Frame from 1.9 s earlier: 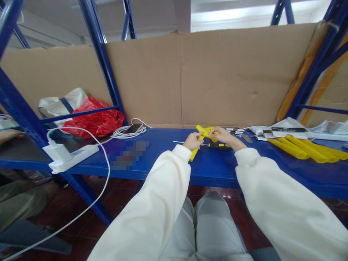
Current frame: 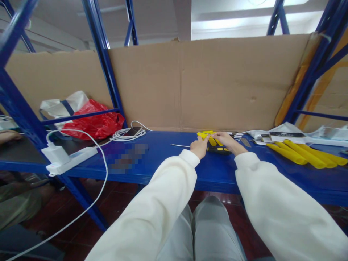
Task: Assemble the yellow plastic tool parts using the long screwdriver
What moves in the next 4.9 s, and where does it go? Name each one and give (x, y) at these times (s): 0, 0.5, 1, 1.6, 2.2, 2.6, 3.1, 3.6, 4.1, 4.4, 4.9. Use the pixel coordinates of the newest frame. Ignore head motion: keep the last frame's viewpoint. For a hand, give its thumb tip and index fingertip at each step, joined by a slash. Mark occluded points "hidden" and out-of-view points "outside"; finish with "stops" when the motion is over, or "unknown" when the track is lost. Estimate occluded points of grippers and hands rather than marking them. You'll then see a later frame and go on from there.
yellow T-shaped plastic scraper handle: (204, 142) (196, 139) (198, 143) (198, 143) (198, 143) (199, 144) (201, 145) stops
left hand: (201, 146)/(208, 136) (199, 142)/(200, 127) (202, 147)/(200, 131) (202, 147)/(200, 130) (202, 147)/(199, 130) (205, 144)/(202, 130) (206, 147)/(208, 132) stops
right hand: (207, 136)/(210, 138) (236, 138)/(234, 134) (240, 142)/(237, 140) (242, 143)/(241, 141) unknown

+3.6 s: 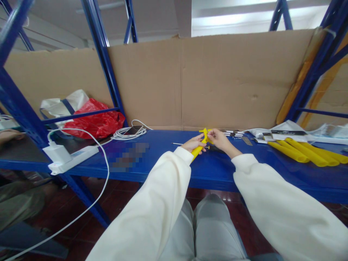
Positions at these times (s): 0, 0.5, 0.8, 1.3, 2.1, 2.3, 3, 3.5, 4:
long black and yellow screwdriver: (211, 147) (211, 147) (211, 147) (211, 147) (211, 147) (211, 147) (211, 147) (212, 147) (219, 133)
left hand: (208, 145)/(206, 131) (207, 147)/(206, 132) (206, 147)/(206, 132) (207, 146)/(207, 132) (208, 146)/(208, 131) (208, 146)/(209, 131) (210, 143)/(210, 128) (202, 139)/(196, 129) (202, 137)/(195, 128)
right hand: (205, 135)/(209, 135) (206, 137)/(208, 137) (206, 136)/(211, 136) (203, 133)/(210, 135) (204, 132)/(210, 135) (205, 132)/(213, 133) (206, 130)/(213, 133) (220, 154)/(222, 148) (222, 127)/(229, 130)

